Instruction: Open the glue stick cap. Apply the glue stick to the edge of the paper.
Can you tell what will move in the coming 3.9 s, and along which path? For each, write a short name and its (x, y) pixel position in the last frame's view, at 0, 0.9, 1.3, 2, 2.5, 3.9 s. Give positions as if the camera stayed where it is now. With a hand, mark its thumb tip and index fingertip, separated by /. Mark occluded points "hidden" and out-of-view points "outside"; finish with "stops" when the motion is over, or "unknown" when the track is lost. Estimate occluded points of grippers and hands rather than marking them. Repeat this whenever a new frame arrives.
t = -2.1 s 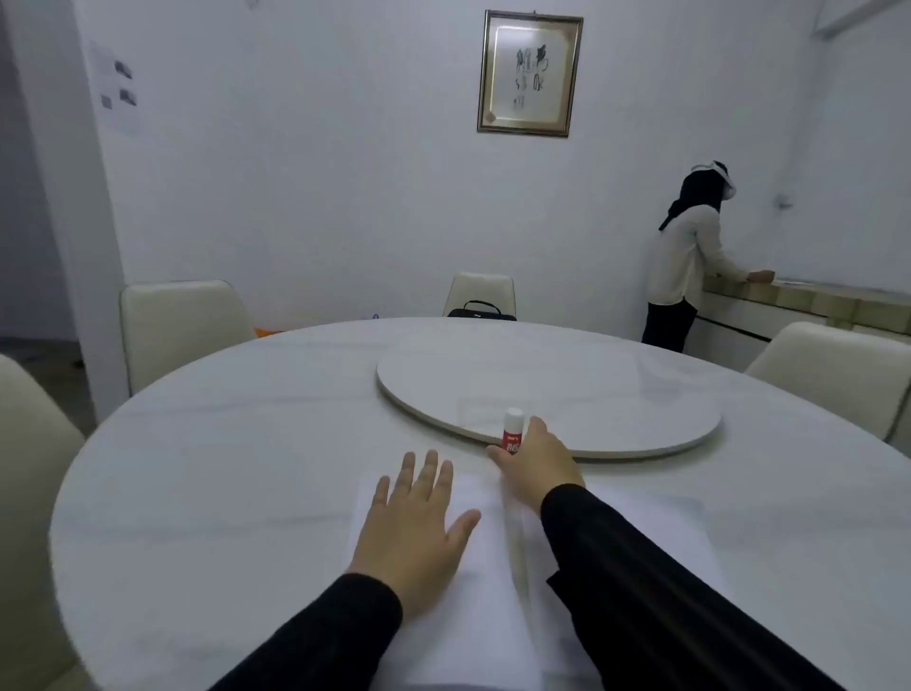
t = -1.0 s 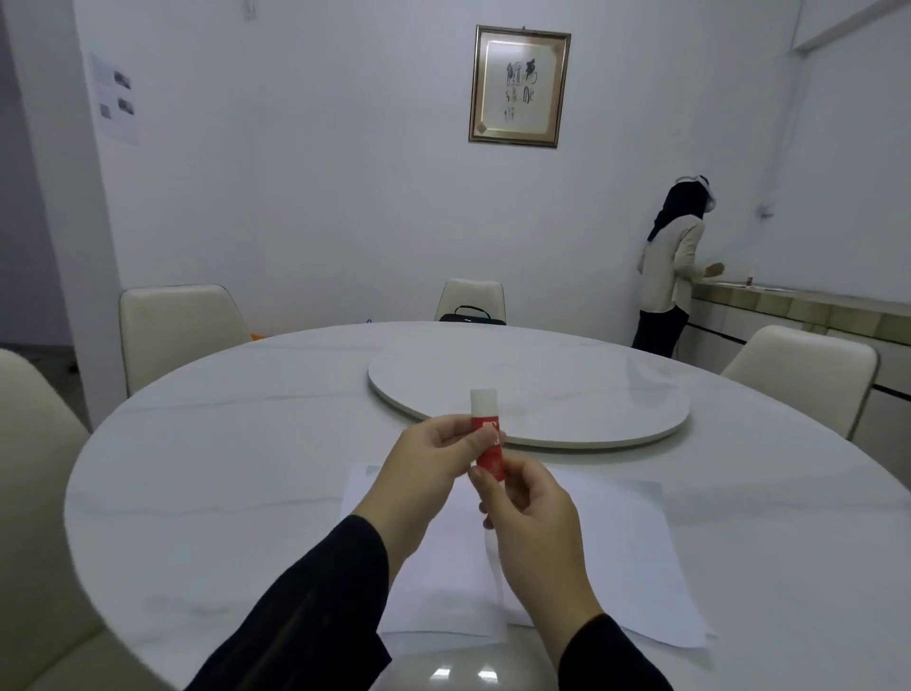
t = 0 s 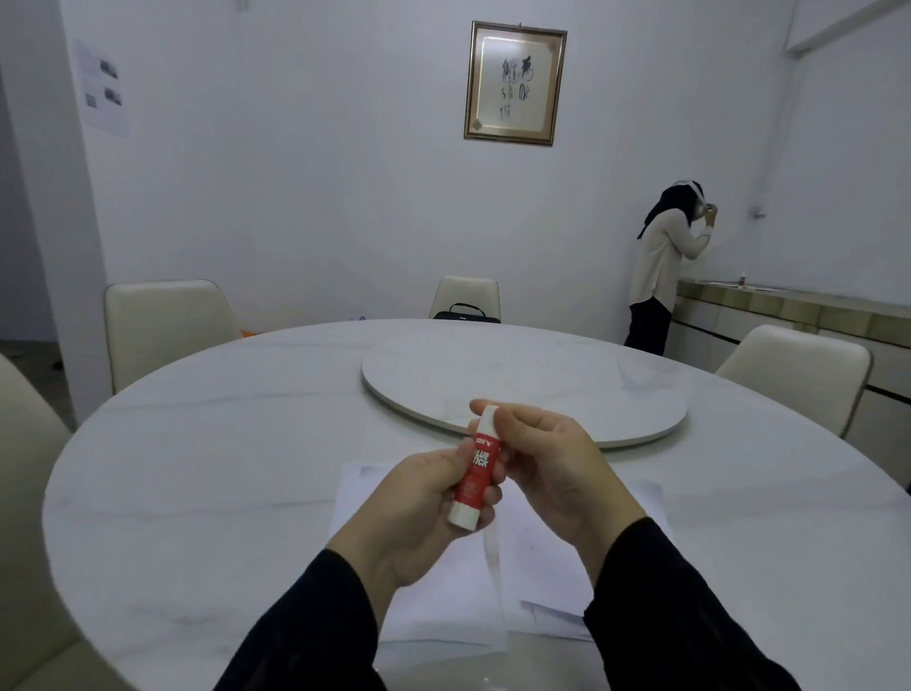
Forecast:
red and white glue stick: (475, 474) (474, 467) (483, 461) (499, 436) (459, 470) (472, 422)
left hand: (478, 438)/(510, 460) (476, 425)/(514, 452) (484, 414)/(514, 451) (495, 413)/(516, 451) (458, 439)/(486, 460) (466, 412)/(483, 406)
right hand: (488, 411)/(469, 414) (481, 404)/(472, 426) (480, 401)/(487, 431) (489, 395)/(495, 427) (541, 382)/(540, 395) (460, 450)/(472, 462)

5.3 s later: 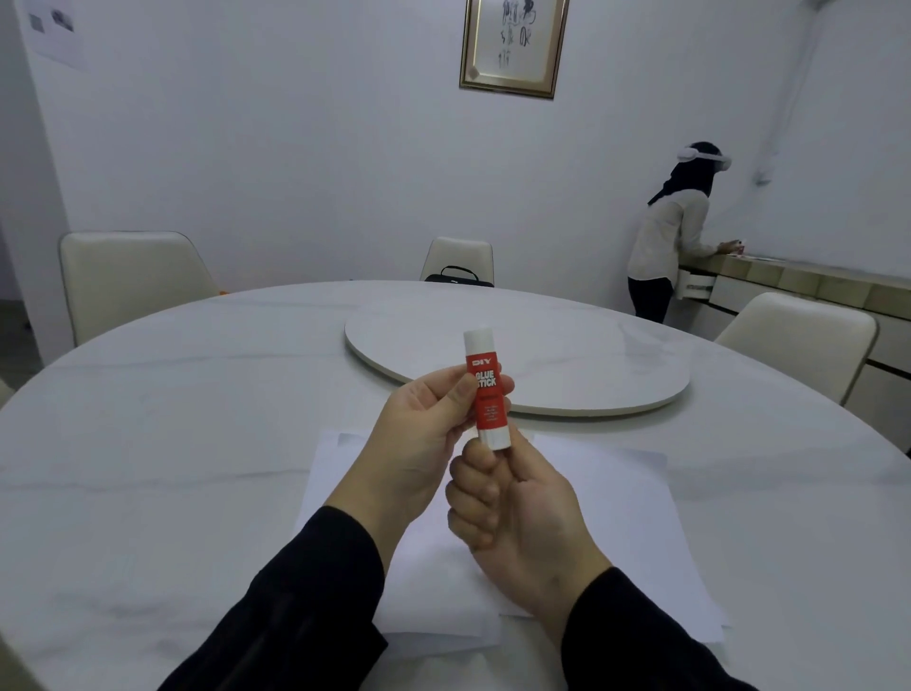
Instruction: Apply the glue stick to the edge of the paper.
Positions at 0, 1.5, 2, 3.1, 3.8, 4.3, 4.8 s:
red and white glue stick: (487, 390) (583, 402) (688, 382) (425, 426) (467, 426) (565, 423) (615, 431)
white paper sheet: (420, 549) (416, 524) (491, 444) (438, 526) (452, 528) (494, 519) (509, 507)
left hand: (475, 375)/(501, 370) (405, 567)/(398, 583) (448, 441)/(477, 461) (425, 528)/(403, 459) (425, 523)/(411, 462) (427, 524)/(414, 470) (540, 446)/(530, 407)
right hand: (507, 413)/(479, 463) (594, 415)/(579, 426) (692, 403)/(672, 406) (418, 424)/(418, 426) (463, 441)/(460, 428) (559, 439)/(557, 426) (603, 425)/(600, 431)

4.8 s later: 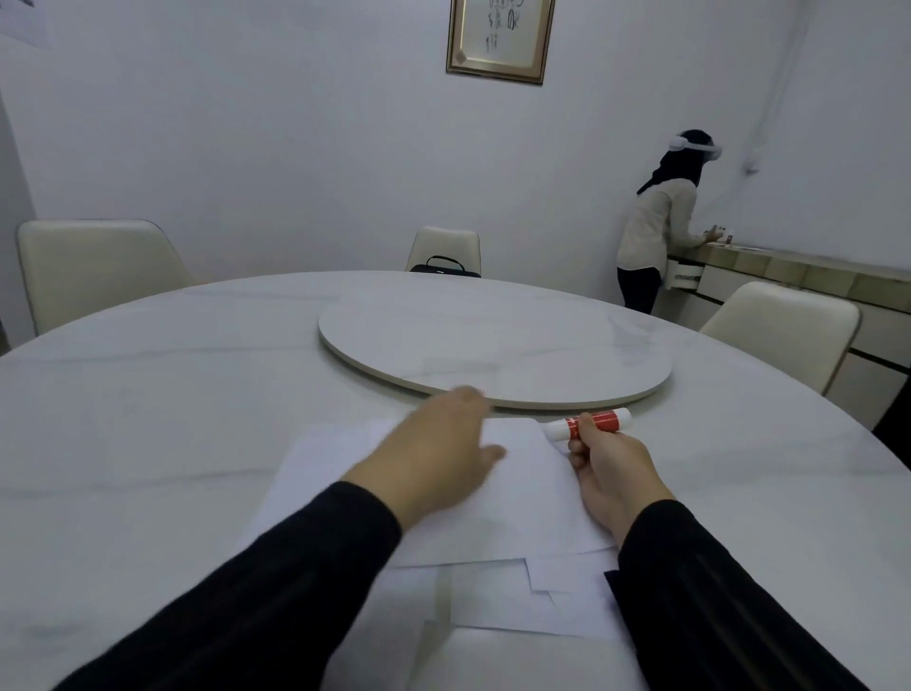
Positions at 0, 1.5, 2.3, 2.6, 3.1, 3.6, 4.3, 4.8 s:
red and white glue stick: (589, 425) (582, 497) (511, 420) (472, 429) (494, 484) (581, 486) (544, 454) (471, 454)
white paper sheet: (477, 506) (448, 516) (430, 560) (424, 553) (424, 558) (413, 547) (387, 552) (374, 554)
left hand: (506, 443)/(498, 401) (499, 517)/(491, 457) (470, 513)/(450, 470) (451, 505)/(451, 454) (452, 509)/(451, 457) (437, 496)/(424, 468) (455, 515)/(435, 474) (458, 539)/(458, 473)
right hand: (576, 419)/(574, 425) (571, 495)/(569, 481) (500, 419)/(511, 402) (474, 418)/(479, 411) (493, 474)/(499, 465) (573, 480)/(566, 479) (545, 436)/(550, 428) (473, 450)/(474, 438)

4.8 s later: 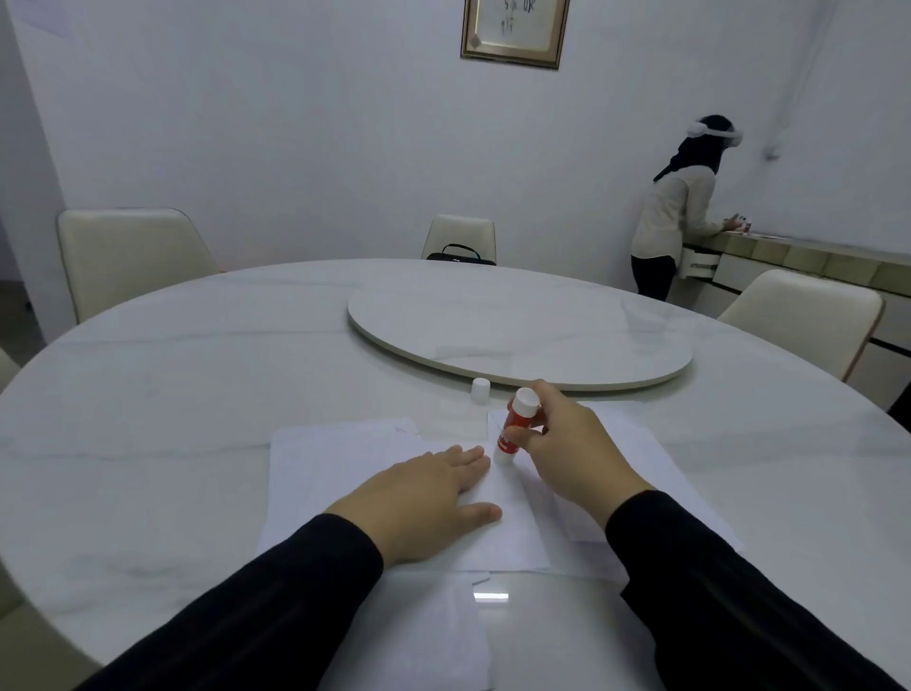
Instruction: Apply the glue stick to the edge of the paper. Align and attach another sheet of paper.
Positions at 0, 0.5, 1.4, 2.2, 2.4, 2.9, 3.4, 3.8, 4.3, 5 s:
red and white glue stick: (517, 425) (559, 515) (461, 361) (473, 383) stops
white paper sheet: (434, 510) (437, 521) (452, 497) (432, 589) stops
white paper sheet: (605, 463) (605, 463) (605, 463) (657, 484) (649, 439) (533, 388) (461, 502) (476, 509) (472, 526) (460, 521)
left hand: (501, 504)/(495, 446) (502, 505)/(494, 447) (504, 491)/(509, 453) (510, 511)/(513, 453) (523, 510)/(523, 457) (443, 354)/(449, 373) (349, 482)/(344, 475) (359, 487)/(348, 474) (350, 495)/(340, 476) (344, 507)/(344, 486)
right hand: (512, 424)/(513, 412) (533, 491)/(536, 477) (456, 380)/(464, 357) (623, 436)/(638, 417) (684, 391)/(698, 388) (595, 376)/(600, 374) (545, 491)/(561, 492) (547, 493)/(570, 500) (539, 504)/(566, 501) (541, 520)/(558, 504)

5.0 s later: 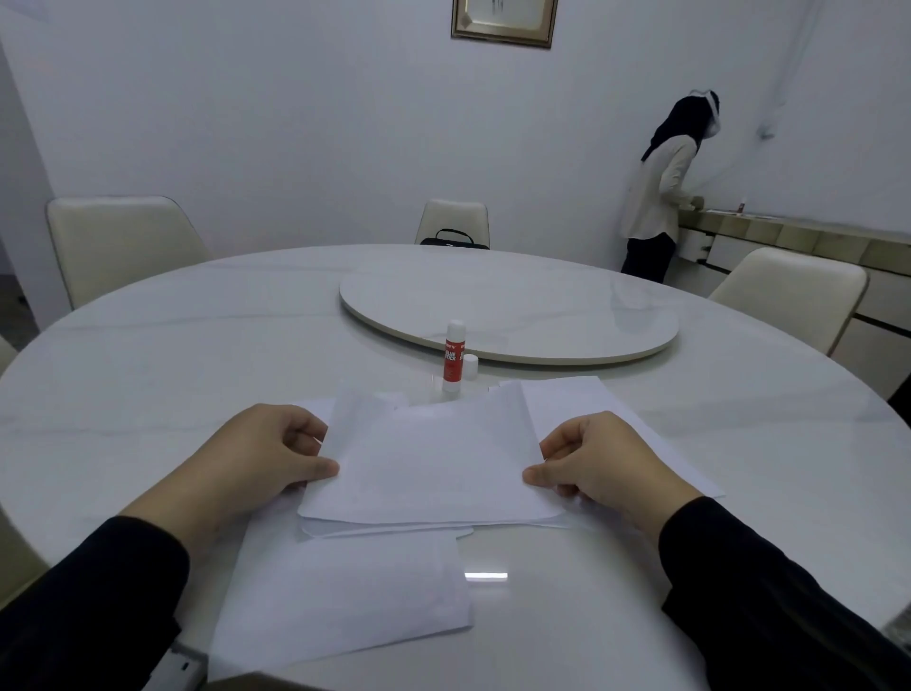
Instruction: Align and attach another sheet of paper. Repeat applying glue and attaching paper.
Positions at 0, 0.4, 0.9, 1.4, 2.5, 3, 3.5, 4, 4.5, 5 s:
red and white glue stick: (454, 359) (454, 359) (454, 359) (454, 359) (454, 359) (454, 359) (454, 359) (454, 359) (454, 359) (478, 302)
white paper sheet: (431, 460) (430, 461) (428, 462) (437, 463) (440, 468) (449, 480) (515, 435) (555, 331) (525, 336) (543, 344)
white paper sheet: (349, 573) (349, 573) (349, 573) (349, 573) (349, 573) (349, 573) (349, 573) (349, 573) (373, 454) (393, 439)
left hand: (336, 472)/(335, 452) (331, 484)/(330, 460) (323, 499)/(329, 458) (433, 502)/(434, 394) (359, 510)/(400, 417) (406, 476)/(422, 418) (387, 404)/(402, 382) (406, 433)/(405, 396) (372, 405)/(365, 418) (323, 387)/(341, 396)
right hand: (523, 481)/(540, 466) (524, 482)/(541, 469) (524, 481)/(539, 465) (430, 492)/(423, 390) (538, 495)/(492, 414) (461, 472)/(479, 440) (571, 394)/(572, 402) (602, 352)/(605, 351) (537, 315)/(561, 319) (466, 317)/(474, 322)

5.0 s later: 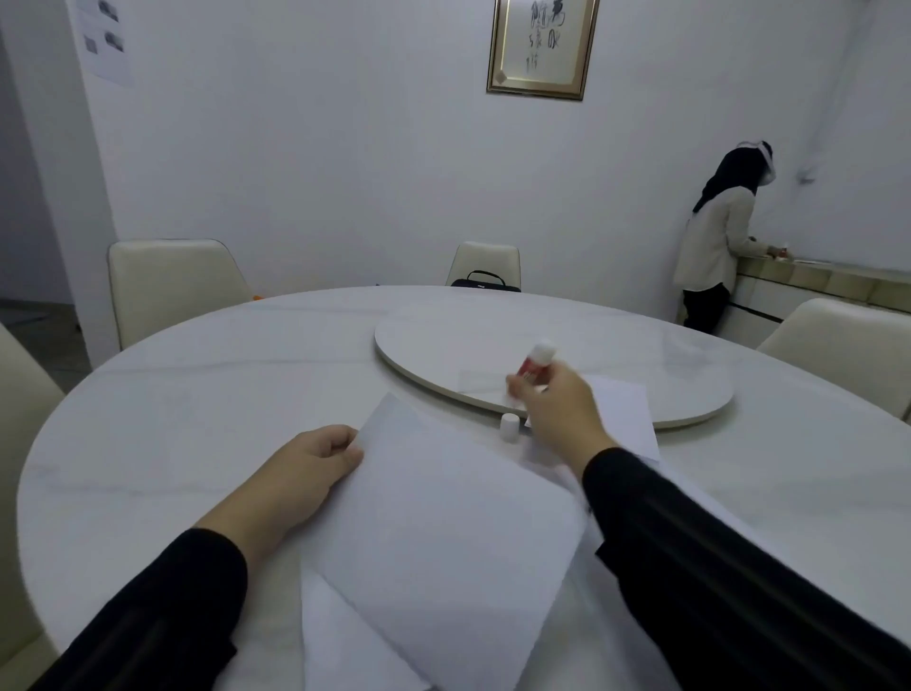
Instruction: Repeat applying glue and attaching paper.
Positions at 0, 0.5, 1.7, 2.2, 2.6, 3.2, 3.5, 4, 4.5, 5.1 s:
red and white glue stick: (531, 372) (546, 420) (456, 478) (464, 582) (482, 447) (507, 451) (608, 459) (696, 472) (676, 471) (630, 473)
white paper sheet: (444, 541) (530, 574) (558, 560) (569, 567) (526, 561) (540, 569) (543, 567) (562, 558) (570, 544) (554, 550)
left hand: (359, 451)/(378, 462) (477, 537)/(454, 447) (411, 492)/(450, 466) (413, 491)/(444, 465) (457, 524)/(444, 466) (456, 524)/(447, 468) (457, 523)/(447, 467) (458, 526)/(452, 456) (504, 475)/(515, 483) (583, 574)/(575, 495)
right hand: (510, 378)/(518, 381) (531, 420)/(535, 427) (463, 460)/(453, 463) (473, 510)/(457, 531) (482, 417)/(485, 425) (494, 443)/(505, 443) (588, 449)/(603, 455) (691, 450)/(678, 464) (660, 445)/(655, 449) (606, 471)/(603, 463)

